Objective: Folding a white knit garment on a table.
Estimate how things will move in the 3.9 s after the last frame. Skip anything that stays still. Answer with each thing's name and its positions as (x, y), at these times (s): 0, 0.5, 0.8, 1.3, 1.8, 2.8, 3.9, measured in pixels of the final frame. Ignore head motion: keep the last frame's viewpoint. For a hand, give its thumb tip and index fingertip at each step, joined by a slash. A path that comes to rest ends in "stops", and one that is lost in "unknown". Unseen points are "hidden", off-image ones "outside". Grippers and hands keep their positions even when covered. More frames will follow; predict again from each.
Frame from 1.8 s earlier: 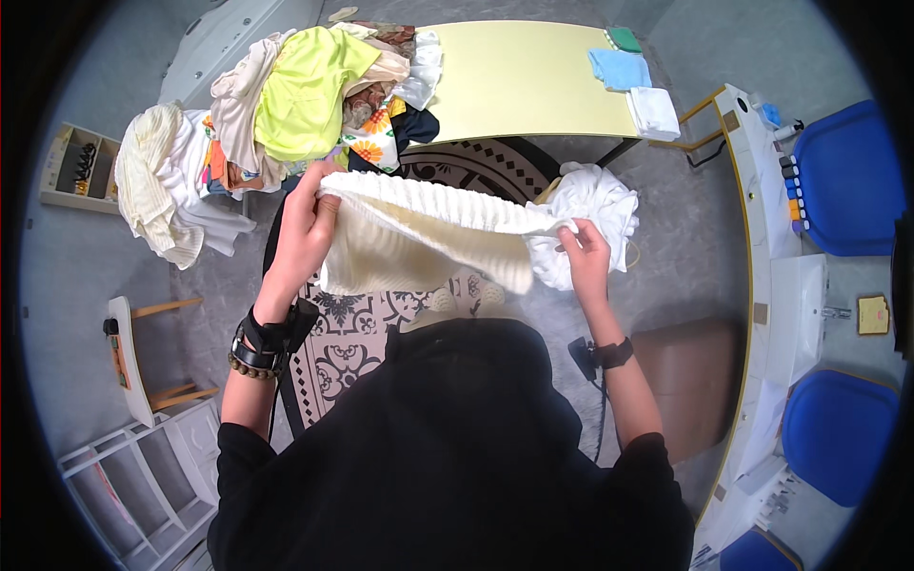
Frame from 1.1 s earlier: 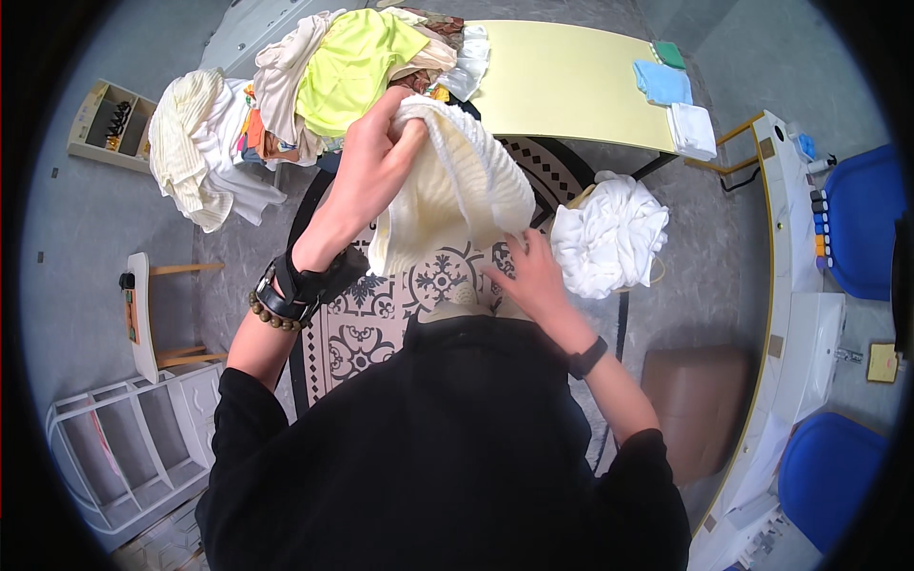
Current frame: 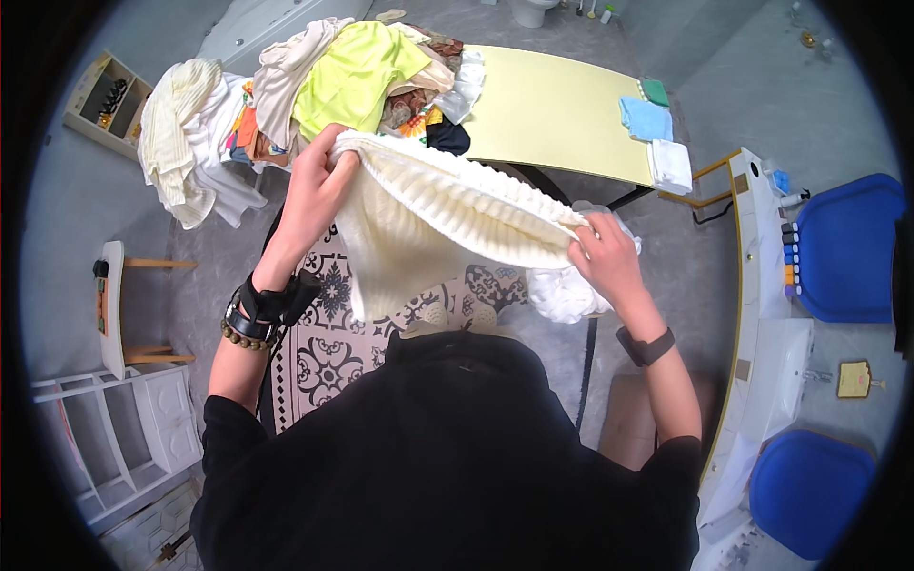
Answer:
white ribbed knit cloth: (433, 216) (466, 222) (480, 230) (463, 226) (476, 221) (477, 225) (466, 229)
left hand: (353, 155)/(356, 147) (367, 166)/(374, 158) (363, 172)/(370, 165) (351, 167)/(360, 155) (345, 161)/(353, 147) (373, 172)/(392, 149) (357, 190)/(364, 166)
right hand: (580, 241)/(585, 237) (595, 277)/(601, 252) (604, 278)/(618, 244) (614, 275)/(621, 263) (630, 282)/(639, 269) (656, 242)/(652, 234) (627, 268)/(633, 265)

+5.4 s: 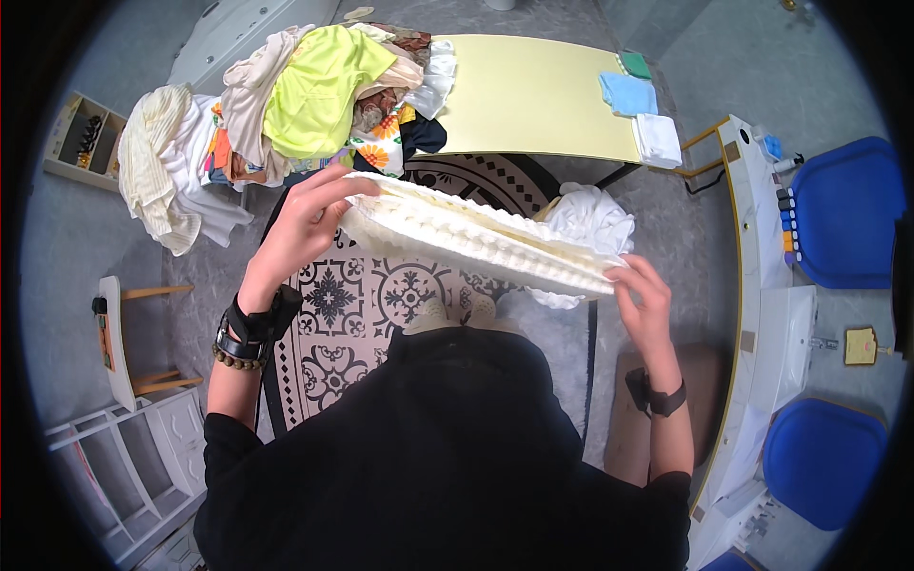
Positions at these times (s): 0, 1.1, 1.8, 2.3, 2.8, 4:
white ribbed knit cloth: (476, 237) (525, 194) (469, 92) (483, 62) (506, 32) (527, 43)
left hand: (342, 206)/(367, 192) (406, 131)/(419, 129) (385, 41)/(399, 38) (394, 15)/(412, 14) outside (460, 54)/(465, 51)
right hand: (622, 282)/(611, 269) (658, 225)/(654, 237) (626, 167)/(620, 160) (617, 145)/(624, 135) (651, 61)/(655, 62) (634, 108)/(637, 104)

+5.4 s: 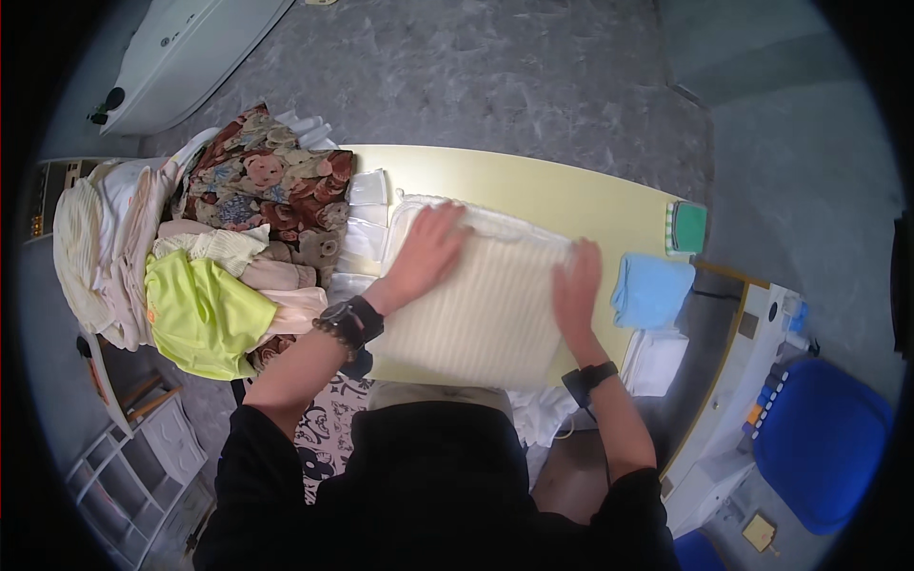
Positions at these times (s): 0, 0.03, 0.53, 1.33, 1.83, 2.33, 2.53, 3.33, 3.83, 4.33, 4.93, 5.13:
white ribbed knit cloth: (471, 297) (473, 296) (473, 296) (476, 291) (479, 309) (475, 330) (479, 324) (483, 315) (485, 309) (485, 308) stops
left hand: (452, 252)/(464, 226) (462, 263)/(479, 237) (472, 253)/(484, 216) (399, 328)/(374, 308) (402, 342)/(400, 328) (385, 346)/(385, 311) (364, 351)/(398, 319) (389, 318)/(397, 312) (405, 282)/(412, 277) (417, 271)/(410, 265) (461, 306)/(473, 274) (459, 297)/(463, 259)
right hand: (556, 270)/(572, 247) (542, 274)/(555, 248) (530, 277)/(549, 246) (524, 361)/(532, 354) (534, 382)/(537, 366) (569, 381)/(580, 354) (603, 368)/(586, 346) (576, 353)/(578, 341) (580, 324)/(570, 332) (575, 324)/(572, 332) (507, 327)/(528, 298) (507, 321)/(527, 291)

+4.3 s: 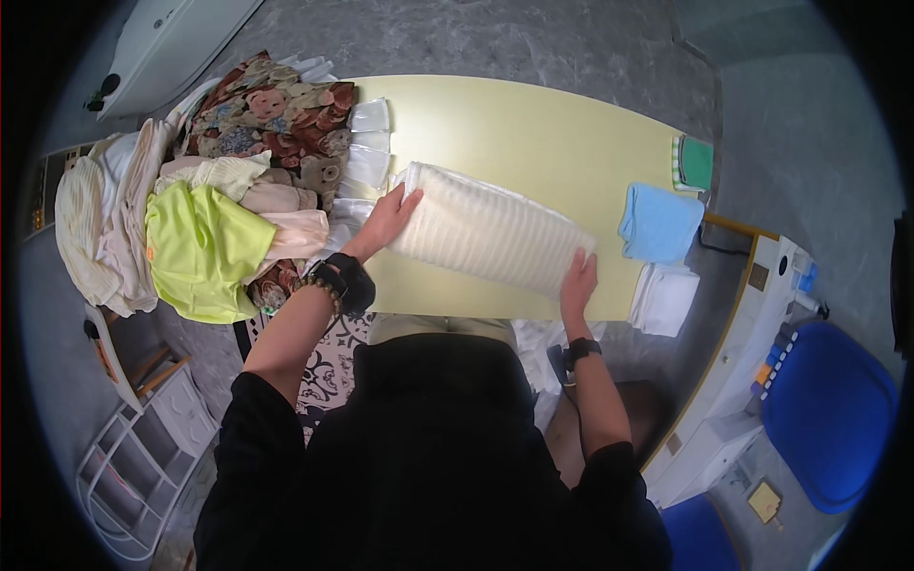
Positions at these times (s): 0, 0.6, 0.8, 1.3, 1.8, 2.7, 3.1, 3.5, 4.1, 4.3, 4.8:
white ribbed knit cloth: (490, 231) (490, 224) (490, 224) (490, 224) (490, 224) (490, 224) (492, 222) (499, 224) (499, 204) (488, 221) (488, 226)
left hand: (420, 195)/(413, 192) (465, 227)/(477, 193) (463, 219)/(467, 180) (463, 220)/(464, 181) (463, 219)/(463, 180) (430, 255)/(446, 220) (411, 223)/(387, 203) (419, 201)/(393, 151) (402, 247)/(408, 227) (397, 295)/(412, 270) (445, 247)/(457, 207)
right hand: (583, 249)/(580, 260) (513, 249)/(534, 220) (513, 246)/(533, 214) unknown

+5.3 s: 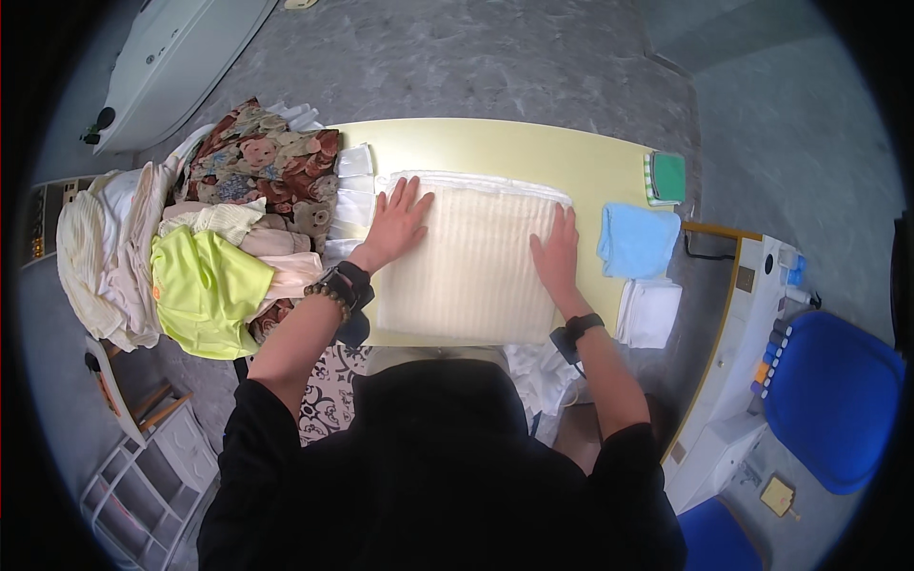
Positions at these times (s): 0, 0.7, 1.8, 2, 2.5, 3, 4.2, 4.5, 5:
white ribbed knit cloth: (468, 258) (467, 255) (449, 249) (448, 255) (454, 272) (443, 263) (446, 266) (451, 274) (443, 277)
left hand: (420, 231)/(430, 194) (389, 316)/(373, 313) (432, 300)/(433, 282) (428, 304)/(427, 286) (411, 299)/(422, 292) (434, 315)/(430, 286) (416, 206)/(411, 196) (408, 226)/(389, 193) (421, 325)/(437, 296)
right hand: (536, 238)/(558, 209) (546, 207)/(555, 201) (453, 306)/(456, 289) (462, 295)/(467, 277) (424, 338)/(418, 313) (414, 261)/(403, 232) (425, 306)/(420, 268) (431, 332)/(425, 307) (531, 358)/(525, 327)

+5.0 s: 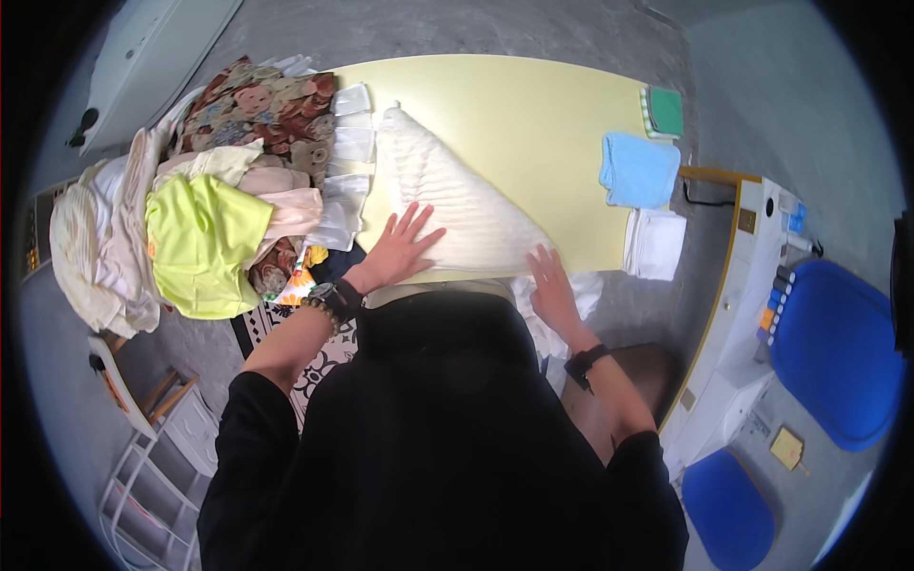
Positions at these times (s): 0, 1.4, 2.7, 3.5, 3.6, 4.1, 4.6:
white ribbed knit cloth: (447, 207) (493, 158) (493, 166) (491, 172) (490, 173) (501, 173) (489, 170)
left hand: (427, 258)/(443, 226) (457, 194)/(453, 180) (477, 146)/(463, 127) (461, 208)/(455, 206) (461, 208)/(457, 204) (466, 200)/(472, 198) (467, 209)/(475, 208)
right hand: (541, 289)/(533, 256) (550, 196)/(555, 184) (533, 241)/(536, 213) (548, 215)/(558, 206) (546, 219)/(560, 206) (471, 234)/(492, 184) (497, 218)/(506, 191)

